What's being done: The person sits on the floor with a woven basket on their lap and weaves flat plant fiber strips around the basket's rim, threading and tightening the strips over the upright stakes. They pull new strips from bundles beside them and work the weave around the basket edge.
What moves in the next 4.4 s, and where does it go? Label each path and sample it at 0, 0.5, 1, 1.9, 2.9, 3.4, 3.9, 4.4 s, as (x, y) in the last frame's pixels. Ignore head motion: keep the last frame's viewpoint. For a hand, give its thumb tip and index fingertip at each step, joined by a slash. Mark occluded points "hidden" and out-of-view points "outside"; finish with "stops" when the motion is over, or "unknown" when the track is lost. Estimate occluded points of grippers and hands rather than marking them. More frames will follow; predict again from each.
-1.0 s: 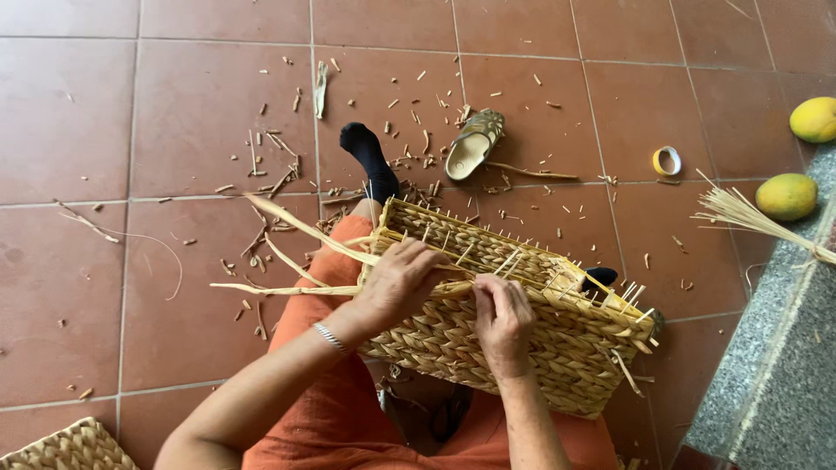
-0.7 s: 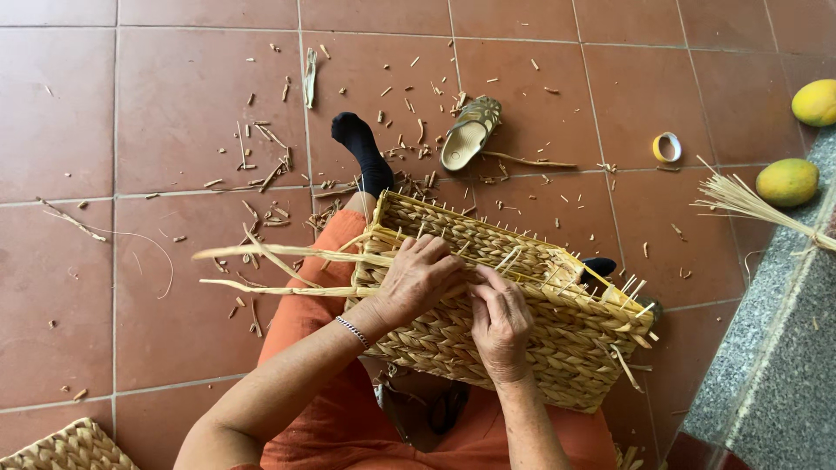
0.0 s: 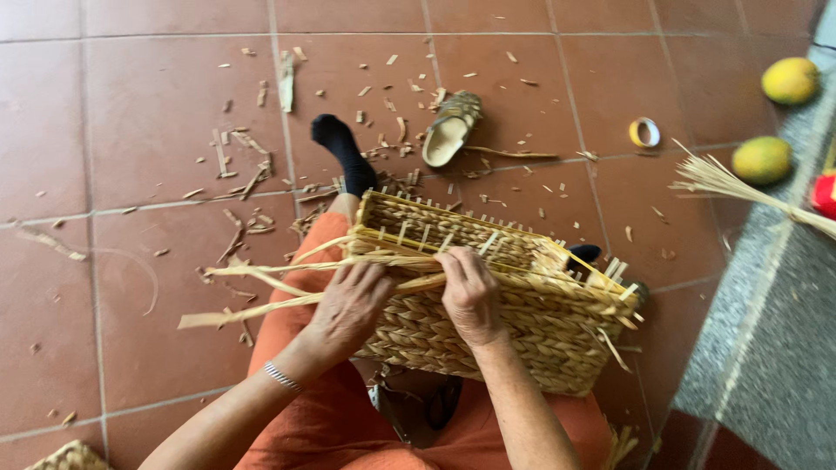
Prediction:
flat plant fiber weaving strips: (307, 281) (288, 257) (324, 274) (287, 267) (269, 244) (323, 244) (325, 259) (300, 308)
left hand: (374, 306)/(391, 280) (396, 296)/(421, 276) (451, 258)/(443, 246) (393, 277)/(388, 256) (375, 264)/(400, 245) (429, 235)/(430, 234) (406, 276)/(417, 252) (366, 276)/(377, 262)
right hand: (454, 254)/(443, 251) (442, 266)/(445, 261) (461, 262)/(458, 251) (438, 251)/(445, 253) (427, 258)/(428, 250) (446, 256)/(442, 240) (428, 247)/(426, 247) (426, 242)/(429, 245)

